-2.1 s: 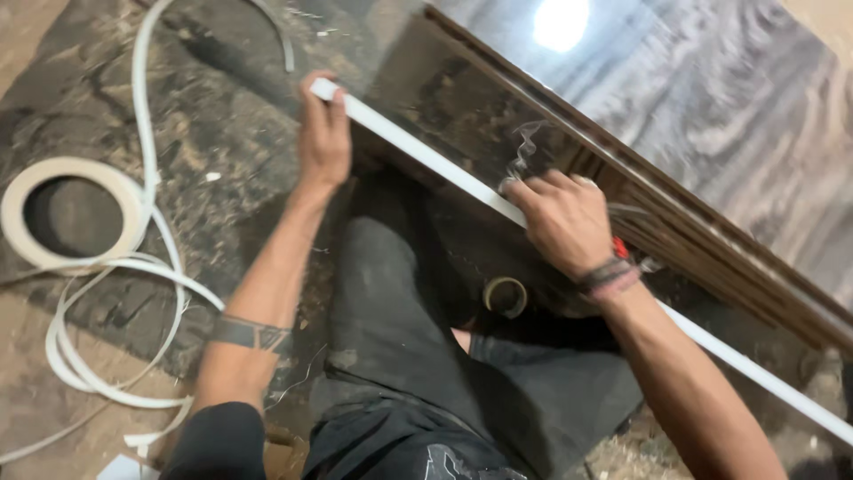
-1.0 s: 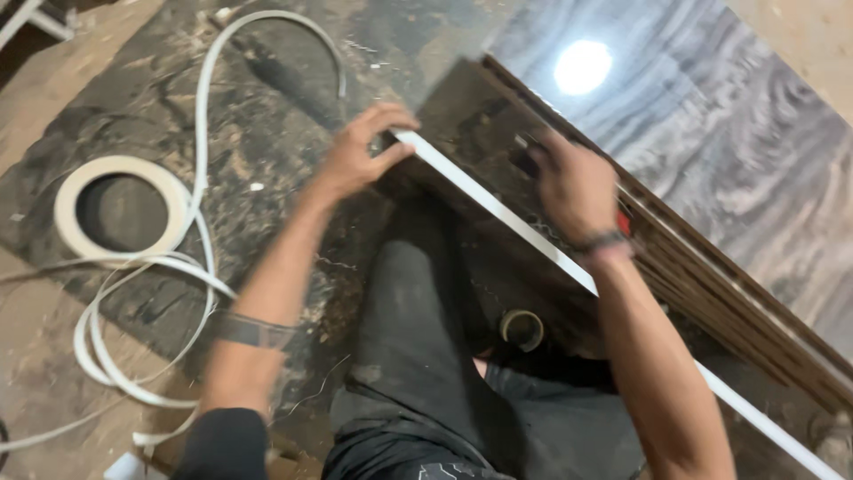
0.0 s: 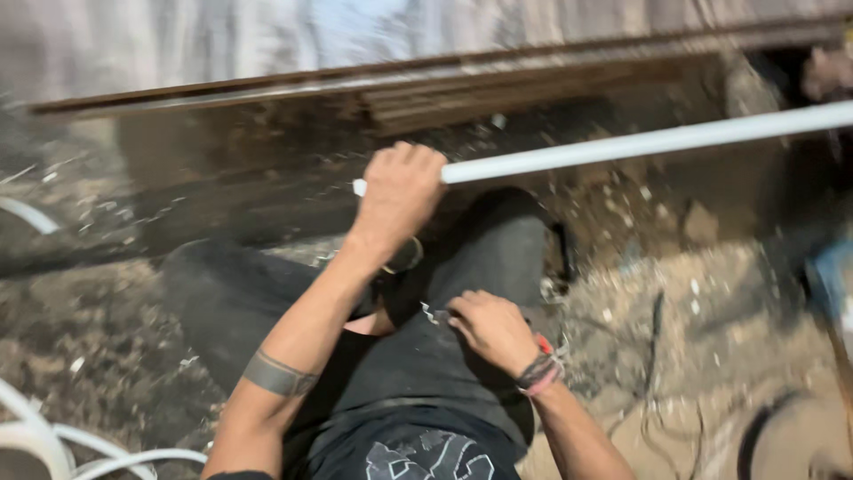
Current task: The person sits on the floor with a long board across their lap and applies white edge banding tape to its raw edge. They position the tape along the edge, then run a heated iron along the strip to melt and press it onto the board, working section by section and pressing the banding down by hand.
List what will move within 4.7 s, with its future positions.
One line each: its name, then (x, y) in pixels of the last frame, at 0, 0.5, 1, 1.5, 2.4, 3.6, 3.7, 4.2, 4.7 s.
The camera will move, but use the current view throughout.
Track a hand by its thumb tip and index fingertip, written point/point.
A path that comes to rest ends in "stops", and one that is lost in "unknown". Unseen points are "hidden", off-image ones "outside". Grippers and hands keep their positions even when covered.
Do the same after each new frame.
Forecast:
wood-grain board with white banded edge: (653, 149) (624, 170) (618, 152) stops
flat slotted metal blade: (450, 317) (482, 324) (519, 329) (522, 331) (512, 326) (493, 318) stops
black power plug with cord: hidden hidden (584, 399) (588, 429) (567, 301) (555, 288) (552, 286) (554, 289) (555, 294)
long wood-grain board with raw edge: (426, 33) (426, 33) (426, 33) (426, 33) (426, 33) (426, 33) (426, 33) (426, 33) (432, 1)
left hand: (436, 178)/(433, 169) (467, 225)/(477, 202) (494, 339)/(504, 321) (500, 343)/(511, 326) (486, 339)/(492, 325) (445, 314)/(449, 301) (420, 284)/(422, 271) (289, 58)/(291, 9) (298, 66)/(298, 17)
right hand: (452, 325)/(453, 313) (499, 310)/(502, 299) (591, 397)/(614, 387) (579, 422)/(593, 420) (572, 289)/(574, 293) (558, 276)/(580, 287) (570, 256)/(585, 271) (464, 100)/(487, 54) (483, 82)/outside

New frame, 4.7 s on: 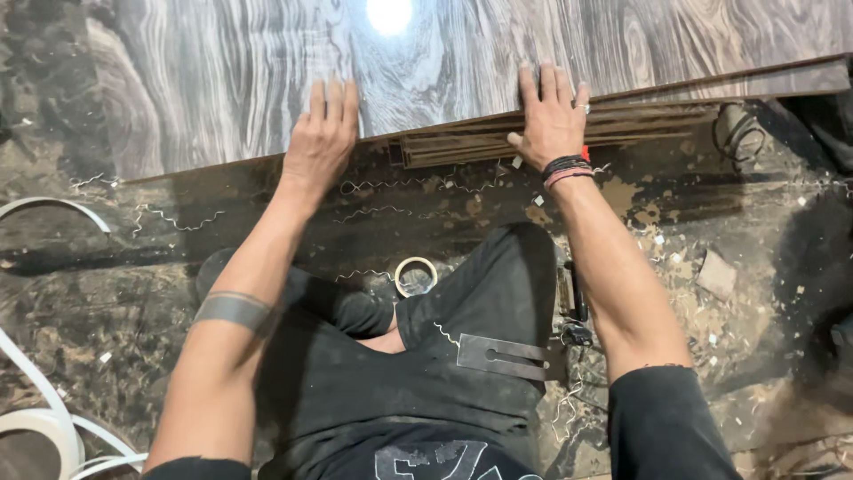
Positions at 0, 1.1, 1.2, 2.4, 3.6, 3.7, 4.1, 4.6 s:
long wood-grain board with raw edge: (467, 67) (397, 95) (370, 99) (453, 101) (442, 73) (430, 87) (432, 95) (435, 127)
left hand: (348, 114)/(352, 75) (248, 129)/(268, 85) (250, 124)/(262, 80) (333, 133)/(348, 105) (412, 185)/(411, 194) (403, 155)/(420, 158) (409, 196)/(418, 194) (399, 211)/(413, 208)
right hand: (509, 136)/(527, 63) (539, 102)/(546, 106) (544, 94)/(554, 98) (509, 116)/(503, 90) (433, 155)/(440, 77) (445, 152)/(456, 69) (457, 108)/(480, 2) (458, 77)/outside

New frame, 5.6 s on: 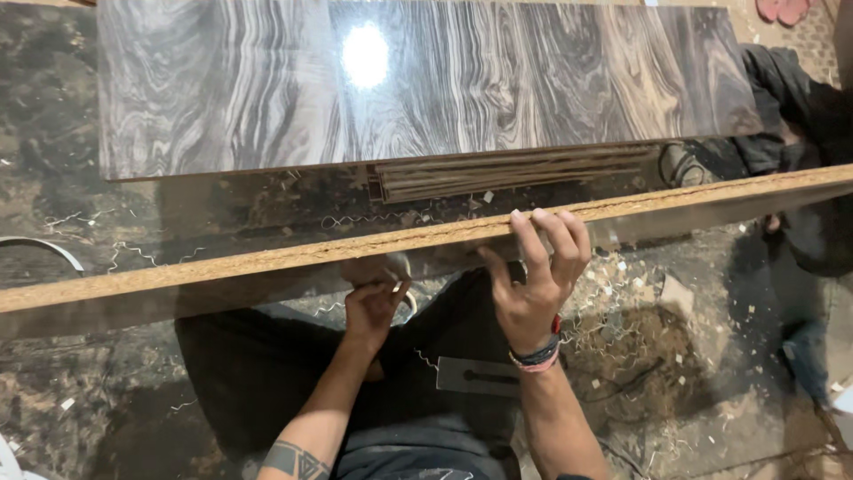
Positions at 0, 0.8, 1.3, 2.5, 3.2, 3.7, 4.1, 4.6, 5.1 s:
long wood-grain board with raw edge: (446, 253) (366, 260) (456, 257) (412, 194) (442, 154) (377, 148) (365, 148) (439, 148) (385, 197)
left hand: (381, 281)/(380, 270) (382, 278)/(386, 269) (381, 285)/(380, 279) (376, 270)/(389, 273) (376, 211)/(373, 199) (389, 189)/(377, 173) (388, 191)/(380, 172) (373, 209)/(354, 185) (304, 243)/(301, 214)
right hand: (482, 248)/(514, 219) (489, 239)/(521, 216) (484, 256)/(521, 234) (418, 214)/(431, 154) (492, 171)/(487, 157) (496, 151)/(491, 143) (488, 165)/(483, 146) (484, 178)/(477, 146) (497, 223)/(470, 207)

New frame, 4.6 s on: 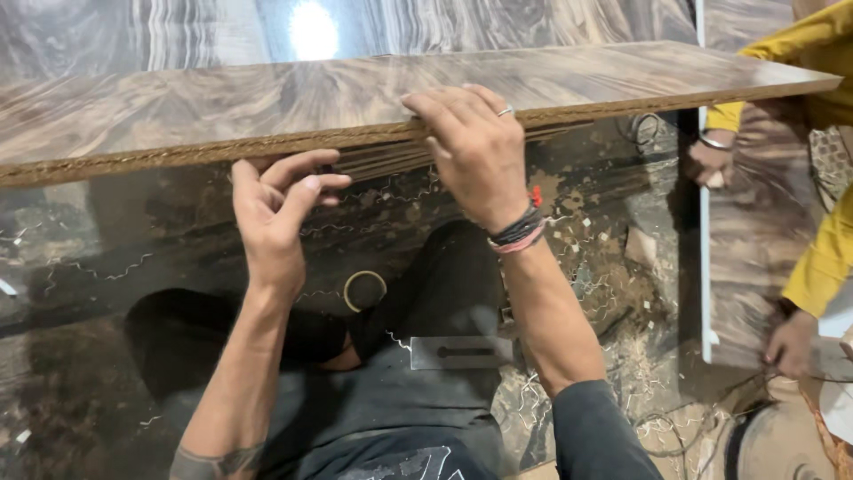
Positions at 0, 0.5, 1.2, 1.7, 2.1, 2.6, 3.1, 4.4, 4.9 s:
long wood-grain board with raw edge: (373, 104) (317, 162) (322, 242) (313, 244) (320, 237) stops
small masking tape roll: (365, 291) (365, 291) (365, 291) (359, 291) (376, 294) (388, 285) (377, 275) (357, 267) (345, 295)
left hand: (310, 180)/(287, 156) (229, 222)/(216, 188) (252, 253)/(248, 232) (364, 298)/(367, 281) (352, 314)/(360, 302) (365, 288)/(356, 273) (374, 221)/(366, 215) (348, 241)/(359, 226) (362, 234)/(351, 228)
right hand: (428, 133)/(413, 96) (448, 181)/(416, 166) (392, 232)/(385, 216) (393, 235)/(392, 209) (403, 269)/(391, 257) (399, 307)/(399, 302) (379, 255)/(376, 263) (368, 241)/(363, 261) (359, 256)/(354, 270)

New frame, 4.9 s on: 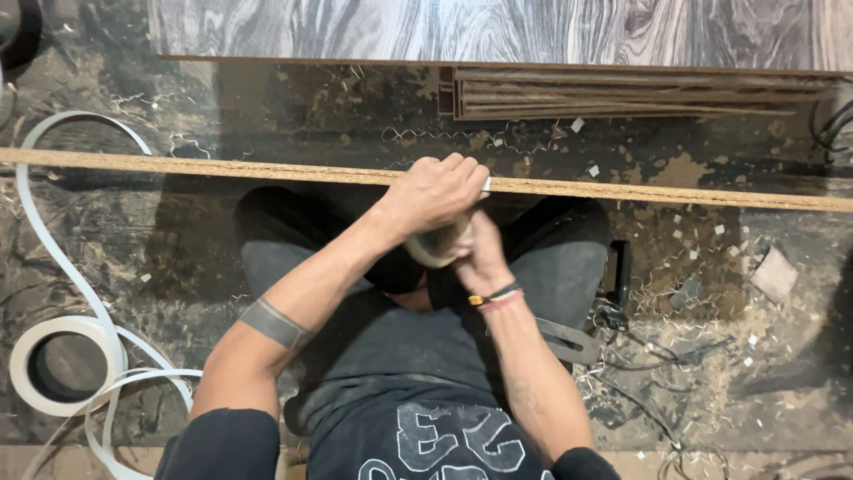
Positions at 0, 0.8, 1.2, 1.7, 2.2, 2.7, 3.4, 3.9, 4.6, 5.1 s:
long wood-grain board with raw edge: (440, 181) (477, 182) (550, 200) (550, 200) (561, 197) (560, 195) (564, 194) (523, 188) (273, 198) (273, 198)
small masking tape roll: (437, 245) (439, 237) (435, 238) (422, 239) (421, 235) (425, 231) (419, 239) (442, 252) (496, 238) (517, 255)
left hand: (477, 191)/(468, 182) (359, 191)/(325, 171) (446, 195)/(447, 182) (423, 213)/(416, 204) (433, 181)/(424, 161) (400, 204)/(429, 189) (440, 205)/(420, 196) (398, 198)/(386, 178) (241, 205)/(260, 155) (528, 249)/(530, 230)
right hand: (462, 209)/(453, 223) (437, 243)/(425, 234) (429, 239)/(418, 232) (421, 233)/(409, 231) (434, 200)/(418, 225) (438, 213)/(420, 231) (440, 212)/(425, 228) (460, 229)/(439, 247) (482, 259)/(475, 235) (507, 258)/(501, 243)

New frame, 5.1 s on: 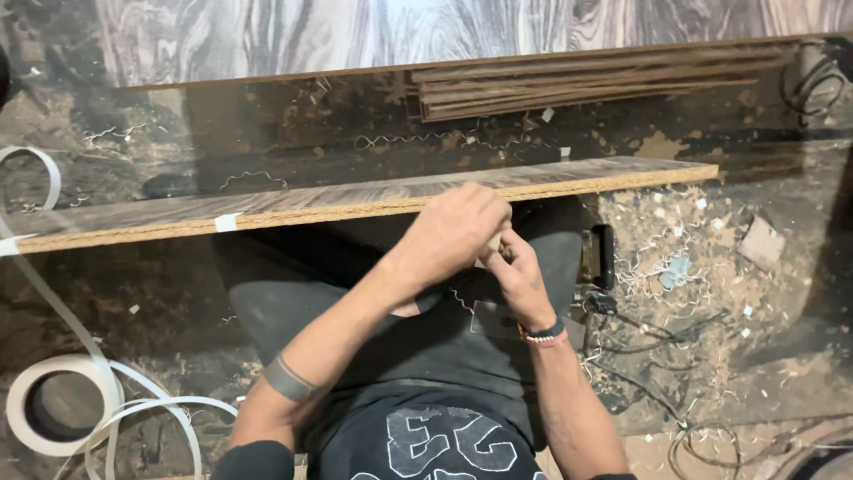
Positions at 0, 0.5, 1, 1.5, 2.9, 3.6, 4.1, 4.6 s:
long wood-grain board with raw edge: (247, 216) (247, 216) (247, 216) (247, 216) (248, 200) (256, 208) (267, 208) (287, 202)
small masking tape roll: (490, 247) (501, 238) (501, 249) (507, 230) (494, 223) (456, 235) (431, 243) (440, 228)
left hand: (497, 240)/(496, 220) (493, 255)/(514, 218) (516, 223)/(518, 196) (521, 175)/(513, 176) (522, 188)/(507, 176) (487, 189)/(488, 181) (433, 195)/(425, 193) (329, 232)/(327, 216)
right hand: (481, 251)/(475, 237) (495, 248)/(487, 236) (510, 229)/(492, 238) (520, 203)/(499, 222) (523, 193)/(501, 208) (430, 235)/(432, 225) (437, 251)/(421, 237) (416, 205)/(411, 176)

